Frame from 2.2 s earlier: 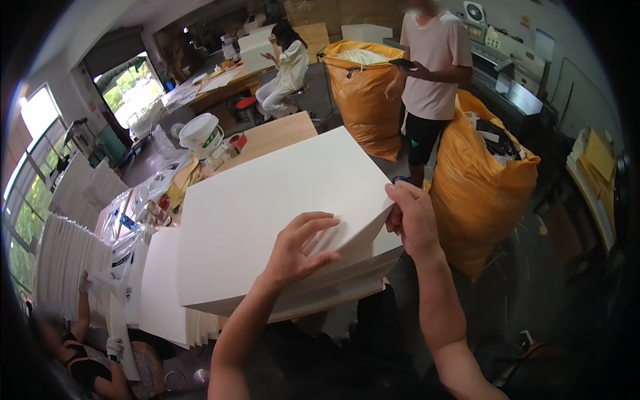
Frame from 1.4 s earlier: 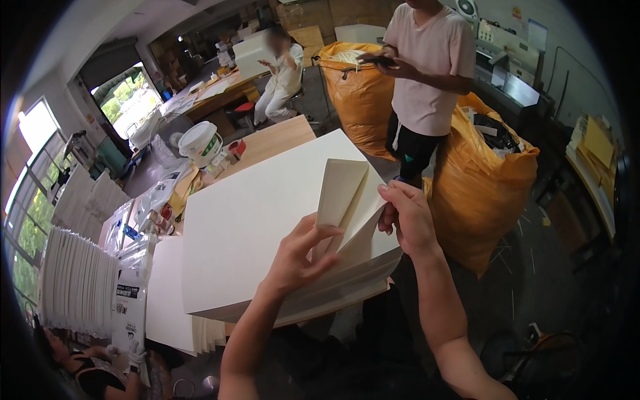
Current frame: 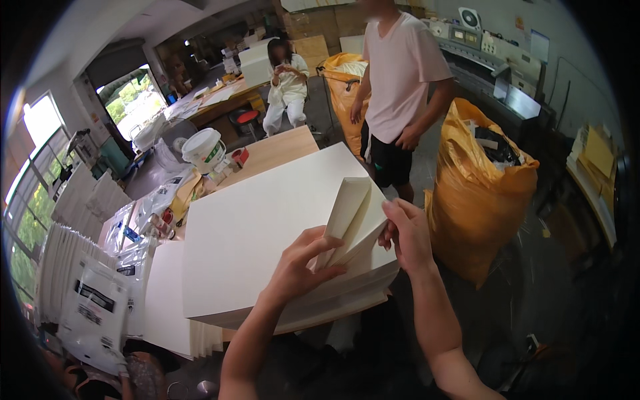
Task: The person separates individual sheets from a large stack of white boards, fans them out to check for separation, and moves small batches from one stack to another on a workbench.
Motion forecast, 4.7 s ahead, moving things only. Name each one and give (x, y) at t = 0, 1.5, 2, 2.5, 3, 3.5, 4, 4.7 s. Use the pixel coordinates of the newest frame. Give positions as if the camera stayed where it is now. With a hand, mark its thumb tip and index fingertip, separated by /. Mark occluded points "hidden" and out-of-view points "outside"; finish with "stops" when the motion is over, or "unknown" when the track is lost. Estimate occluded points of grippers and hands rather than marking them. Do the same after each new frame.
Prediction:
batch of white boards: (280, 232) (285, 227) (283, 224) (285, 226) (286, 222) (286, 223) (284, 224) (267, 228)
left hand: (342, 269)/(343, 243) (338, 251)/(352, 240) (350, 270)/(353, 241) (344, 262)/(359, 240) (347, 268)/(354, 245) (337, 256)/(350, 241) (342, 256)/(352, 239) (351, 272)/(361, 249)
right hand: (385, 202)/(392, 225) (390, 211)/(399, 234) (390, 206)/(396, 229) (406, 205)/(396, 232) (389, 208)/(394, 229) (383, 212)/(389, 232) (384, 213)/(389, 234) (370, 272)/(374, 254)

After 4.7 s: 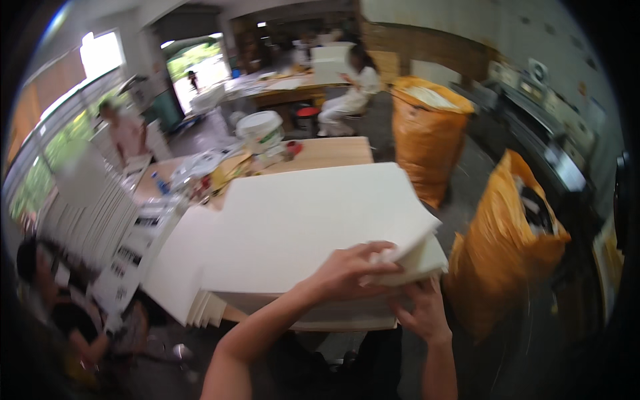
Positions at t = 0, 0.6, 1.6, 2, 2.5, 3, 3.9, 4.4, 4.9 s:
batch of white boards: (315, 225) (299, 233) (335, 227) (340, 228) (342, 226) (345, 227) (343, 226) (324, 224) (308, 224)
left hand: (381, 291)/(399, 271) (395, 280)/(402, 251) (391, 294)/(404, 270) (382, 289)/(403, 266) (379, 277)/(399, 268) (380, 273)/(400, 262) (379, 275)/(399, 264) (379, 286)/(398, 267) (353, 285)/(362, 248)
right hand: (398, 296)/(407, 280) (405, 290)/(412, 270) (440, 251)/(440, 272) (438, 247)/(435, 270) (434, 247)/(432, 268) (434, 249)/(432, 272) (436, 247)/(431, 268) (399, 289)/(408, 277) (385, 302)/(396, 282)

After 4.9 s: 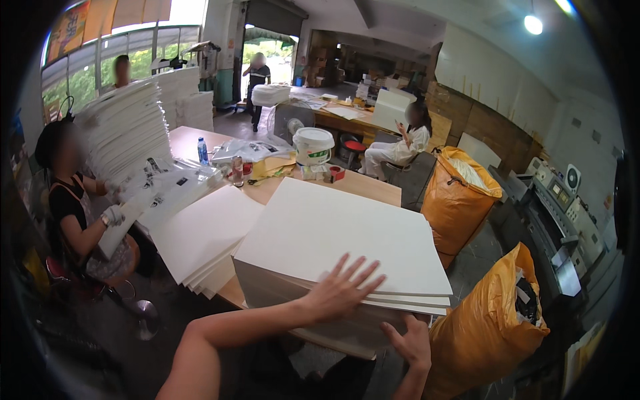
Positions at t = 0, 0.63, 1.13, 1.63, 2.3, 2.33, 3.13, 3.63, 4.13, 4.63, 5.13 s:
batch of white boards: (345, 240) (364, 247) (370, 249) (377, 250) (385, 249) stops
left hand: (362, 304)/(385, 274) (382, 309)/(399, 288) (385, 301)/(418, 304) (385, 306)/(405, 300) (378, 296)/(406, 302) (378, 296)/(406, 304) (379, 308)/(403, 300) (380, 298)/(401, 298) (379, 312)/(402, 299) (378, 294)/(401, 298) (381, 313)/(404, 301)
right hand: (384, 327)/(397, 314) (381, 327)/(395, 312) (429, 320)/(431, 332) (442, 297)/(435, 314) (450, 303)/(439, 314) (450, 303)/(438, 314) (439, 299)/(431, 312) (445, 295)/(433, 313) (441, 297)/(433, 312) (437, 298)/(427, 313) (443, 300)/(433, 314)

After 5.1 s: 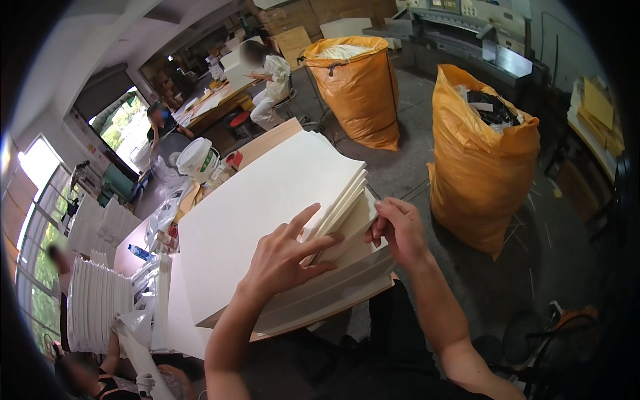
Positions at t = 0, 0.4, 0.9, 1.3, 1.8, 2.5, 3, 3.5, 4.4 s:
batch of white boards: (268, 215) (269, 215) (266, 221) (259, 222) (291, 220) (258, 240) (181, 335) (181, 295) (200, 297)
left hand: (331, 266)/(338, 240) (328, 271)/(342, 243) (270, 285)/(259, 252) (255, 291)/(251, 291) (210, 331)/(225, 324) (227, 350)/(225, 333) outside/(202, 398) (195, 363)/(196, 354) (205, 350)/(207, 346)
right hand: (381, 201)/(383, 224) (344, 268)/(340, 248) (341, 277)/(344, 253) (354, 271)/(362, 245) (390, 235)/(401, 227) (356, 232)/(350, 210) (194, 331)/(194, 318) (186, 298)/(199, 287) (221, 329)/(231, 312)

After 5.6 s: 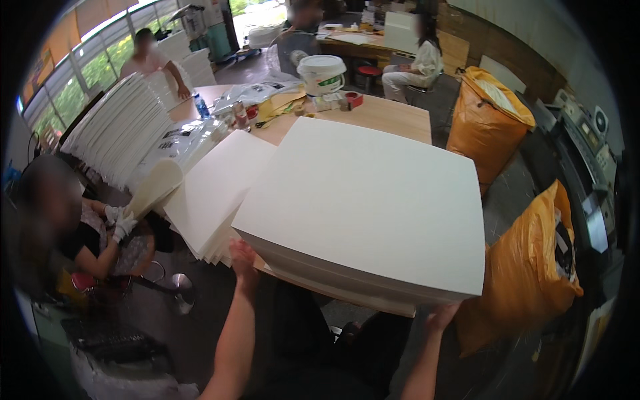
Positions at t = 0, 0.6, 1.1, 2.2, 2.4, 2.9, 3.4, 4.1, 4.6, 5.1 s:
batch of white boards: (365, 205) (365, 205) (365, 205) (381, 191) (392, 192) (400, 192) (399, 192) (402, 193) (402, 193) (389, 187)
left hand: (229, 239)/(243, 233) (257, 236)/(266, 231) (248, 210)/(260, 197) (417, 239)/(426, 235) (419, 244)/(430, 233) (418, 258)/(435, 225) (416, 263)/(433, 237) (419, 255)/(441, 234) (418, 260)/(439, 237) (417, 268)/(448, 246)
right hand: (465, 298)/(460, 285) (456, 279)/(453, 260) (482, 273)/(473, 255) (483, 257)/(485, 277) (486, 234)/(482, 258) (502, 230)/(492, 253) (494, 226)/(486, 249) (498, 231)/(487, 251) (494, 232)/(487, 252) (424, 280)/(429, 263)

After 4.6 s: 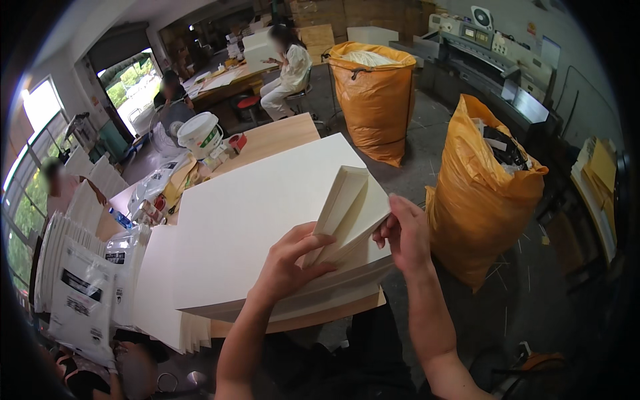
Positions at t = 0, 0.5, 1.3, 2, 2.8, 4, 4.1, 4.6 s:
left hand: (332, 268)/(335, 239) (340, 272)/(353, 239) (333, 252)/(345, 236) (331, 253)/(340, 233) (332, 260)/(341, 239) (340, 268)/(351, 231) (340, 261)/(343, 220) (336, 248)/(359, 233)
right hand: (392, 200)/(396, 223) (354, 279)/(350, 261) (385, 207)/(394, 228) (384, 204)/(391, 228) (385, 201)/(390, 224) (358, 276)/(352, 259) (358, 271)/(355, 256) (384, 217)/(398, 233)

